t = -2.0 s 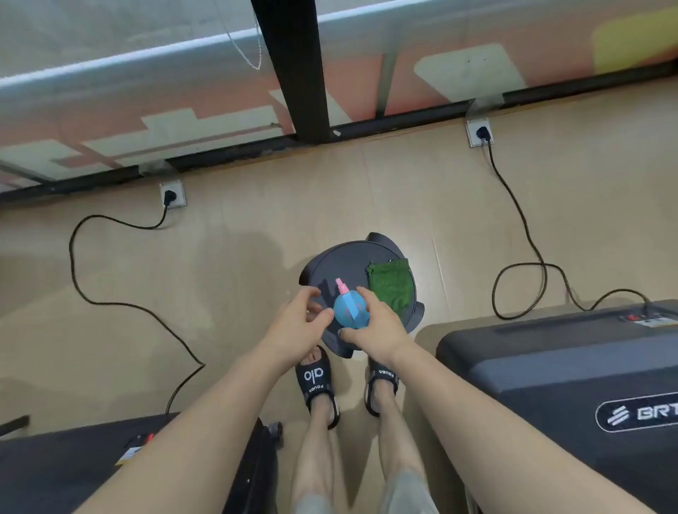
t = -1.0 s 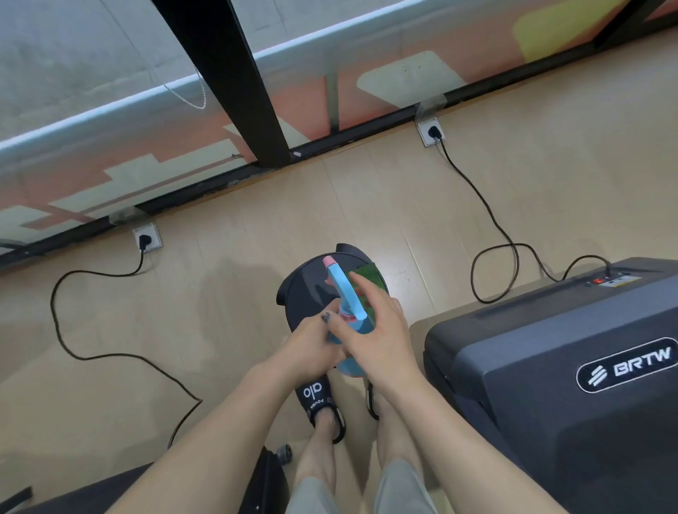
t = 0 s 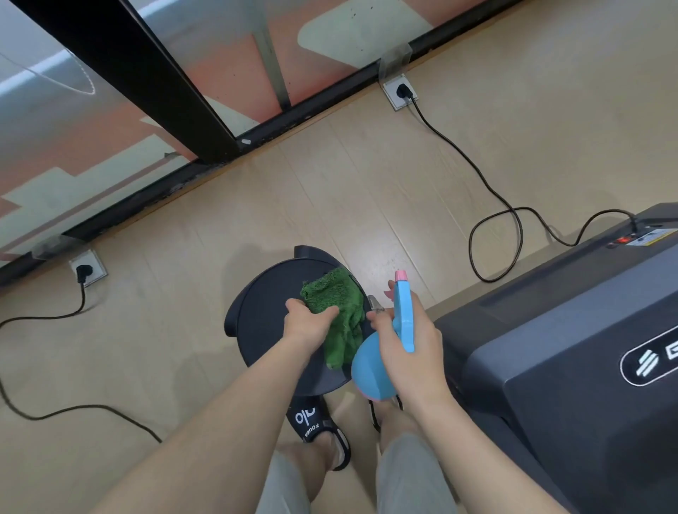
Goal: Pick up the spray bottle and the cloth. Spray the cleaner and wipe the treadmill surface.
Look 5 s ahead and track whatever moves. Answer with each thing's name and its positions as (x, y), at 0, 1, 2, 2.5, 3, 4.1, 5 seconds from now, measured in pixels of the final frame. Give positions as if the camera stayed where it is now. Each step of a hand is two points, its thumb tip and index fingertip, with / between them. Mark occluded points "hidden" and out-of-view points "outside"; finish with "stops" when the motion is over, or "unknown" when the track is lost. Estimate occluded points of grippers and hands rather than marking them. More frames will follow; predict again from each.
blue spray bottle with pink nozzle: (385, 348) outside hidden hidden hidden hidden outside
green cloth: (336, 313) (580, 382) hidden hidden hidden hidden outside
left hand: (334, 307)/(304, 307) outside/(664, 443) unknown
right hand: (381, 309)/(383, 300) outside unknown

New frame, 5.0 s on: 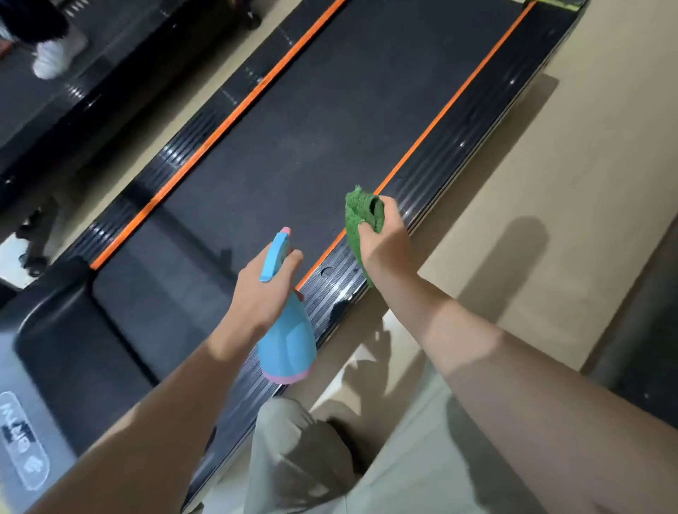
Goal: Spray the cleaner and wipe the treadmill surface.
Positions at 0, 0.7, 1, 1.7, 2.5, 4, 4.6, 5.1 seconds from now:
blue spray bottle with pink nozzle: (284, 316) (270, 319) (267, 315) (254, 386) (260, 379) (210, 395) (127, 399) (119, 402)
green cloth: (362, 225) (301, 264) (306, 272) (305, 272) (304, 272) (228, 320) (208, 325) (218, 336)
left hand: (295, 251)/(299, 245) (257, 279)/(261, 280) (250, 283)/(255, 287) (229, 356)/(236, 359) (238, 347)/(245, 350) (175, 369)/(185, 371) (88, 394)/(76, 395) (108, 393)/(80, 400)
right hand: (366, 226)/(364, 203) (305, 274)/(289, 259) (307, 281)/(291, 269) (308, 281)/(291, 270) (306, 281)/(291, 271) (237, 321)/(215, 312) (213, 332)/(196, 320) (211, 348)/(206, 334)

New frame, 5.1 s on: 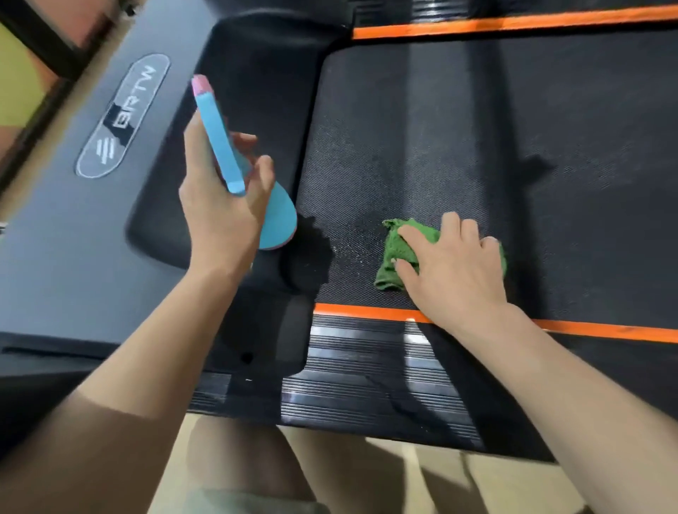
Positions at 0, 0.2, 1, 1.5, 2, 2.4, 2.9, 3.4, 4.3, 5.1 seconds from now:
blue spray bottle with pink nozzle: (248, 185) (257, 182) (259, 177) (259, 176) (276, 210) (269, 213) (284, 216) (310, 226) (321, 235) (327, 231)
green cloth: (424, 254) (423, 254) (377, 205) (359, 225) (432, 290) (394, 289) (378, 283) (399, 280) (447, 212) (409, 256)
left hand: (255, 156)/(219, 122) (269, 151)/(252, 142) (287, 169)/(262, 173) (287, 168)/(263, 170) (303, 196)/(279, 201) (292, 198)/(271, 205) (312, 208)/(287, 210) (337, 215)/(310, 221) (342, 213)/(325, 228) (348, 213)/(330, 228)
right hand: (400, 258)/(409, 233) (390, 266)/(408, 234) (346, 204)/(356, 189) (330, 229)/(334, 206) (426, 304)/(408, 285) (385, 300)/(376, 288) (366, 296)/(357, 277) (379, 286)/(370, 271) (442, 207)/(445, 192) (413, 258)/(408, 241)

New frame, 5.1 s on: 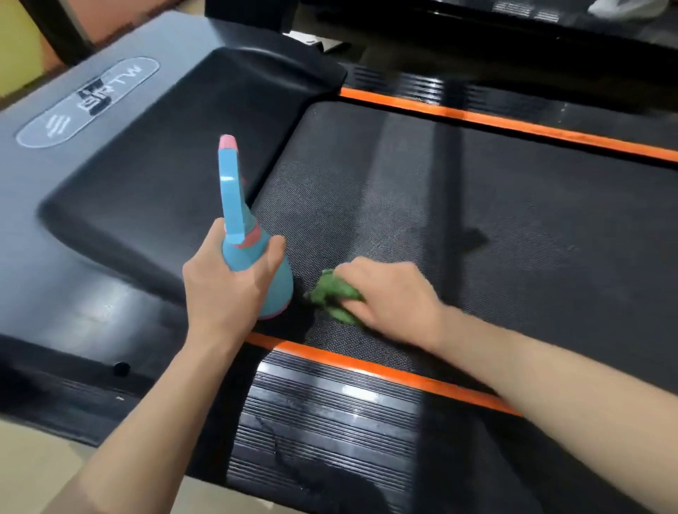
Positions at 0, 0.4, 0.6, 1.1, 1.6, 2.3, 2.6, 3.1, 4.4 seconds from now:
blue spray bottle with pink nozzle: (251, 249) (252, 251) (250, 250) (137, 206) (157, 202) (171, 200) (177, 199) (208, 211) (391, 242)
green cloth: (339, 296) (335, 319) (377, 240) (342, 221) (272, 214) (245, 273) (275, 194) (311, 211) (565, 287)
left hand: (277, 236)/(256, 247) (279, 234)/(258, 249) (276, 231)/(256, 246) (149, 172)/(140, 191) (182, 181)/(160, 191) (198, 184)/(174, 196) (202, 183)/(180, 198) (232, 196)/(214, 200) (420, 235)/(395, 233)
right hand: (341, 298)/(341, 281) (330, 327)/(328, 307) (372, 228)/(385, 226) (339, 211)/(352, 214) (269, 211)/(281, 210) (241, 284)/(237, 269) (272, 192)/(285, 193) (311, 212)/(321, 213) (563, 274)/(577, 280)

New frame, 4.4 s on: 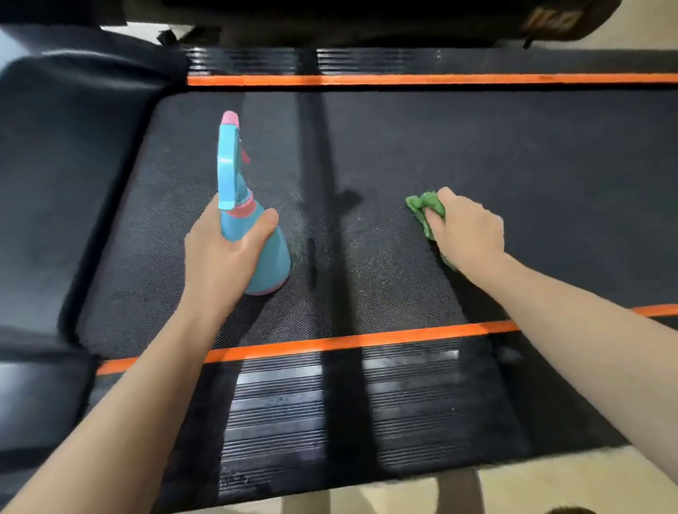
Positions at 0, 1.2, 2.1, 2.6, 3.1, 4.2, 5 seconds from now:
blue spray bottle with pink nozzle: (249, 225) (339, 253) (339, 253) (351, 246) (352, 247) (546, 238) (583, 263)
green cloth: (431, 218) (443, 307) (447, 203) (427, 207) (395, 223) (591, 260) outside
left hand: (269, 210)/(256, 214) (367, 231)/(330, 237) (362, 232)/(324, 242) (373, 229)/(350, 240) (377, 233)/(346, 243) (554, 215)/(555, 189) (622, 241)/(609, 239)
right hand: (426, 207)/(439, 208) (439, 304)/(424, 295) (452, 189)/(454, 181) (427, 200)/(434, 197) (393, 221)/(403, 215) (592, 247)/(586, 240) outside

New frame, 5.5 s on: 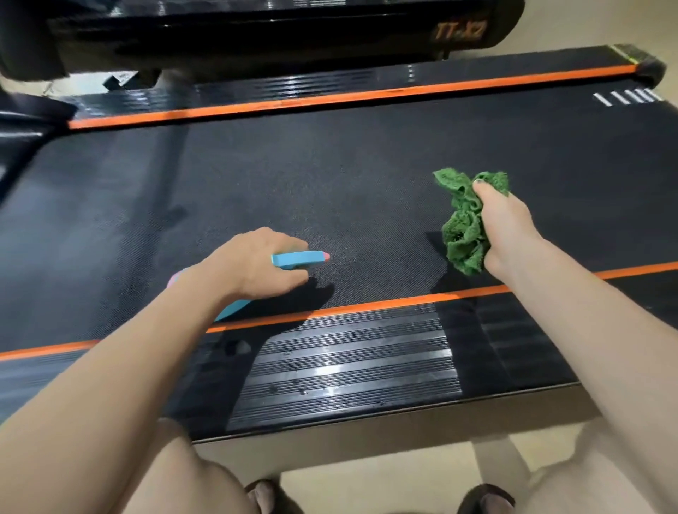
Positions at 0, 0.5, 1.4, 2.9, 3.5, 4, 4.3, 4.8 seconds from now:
blue spray bottle with pink nozzle: (244, 283) (273, 283) (300, 261) (262, 237) stops
green cloth: (466, 218) (559, 186) (507, 198) (332, 261) (370, 236) (335, 269) (390, 269) (330, 269)
left hand: (301, 273)/(288, 276) (326, 276)/(325, 284) (342, 231)/(336, 239) (259, 197)/(270, 175) (264, 199)/(280, 172) (266, 200)/(282, 190) (264, 199)/(280, 180) (265, 203)/(281, 183)
right hand: (473, 183)/(465, 190) (584, 157)/(557, 165) (523, 166)/(512, 177) (318, 259)/(307, 243) (354, 240)/(365, 229) (326, 271)/(333, 256) (391, 273)/(381, 254) (336, 273)/(335, 256)

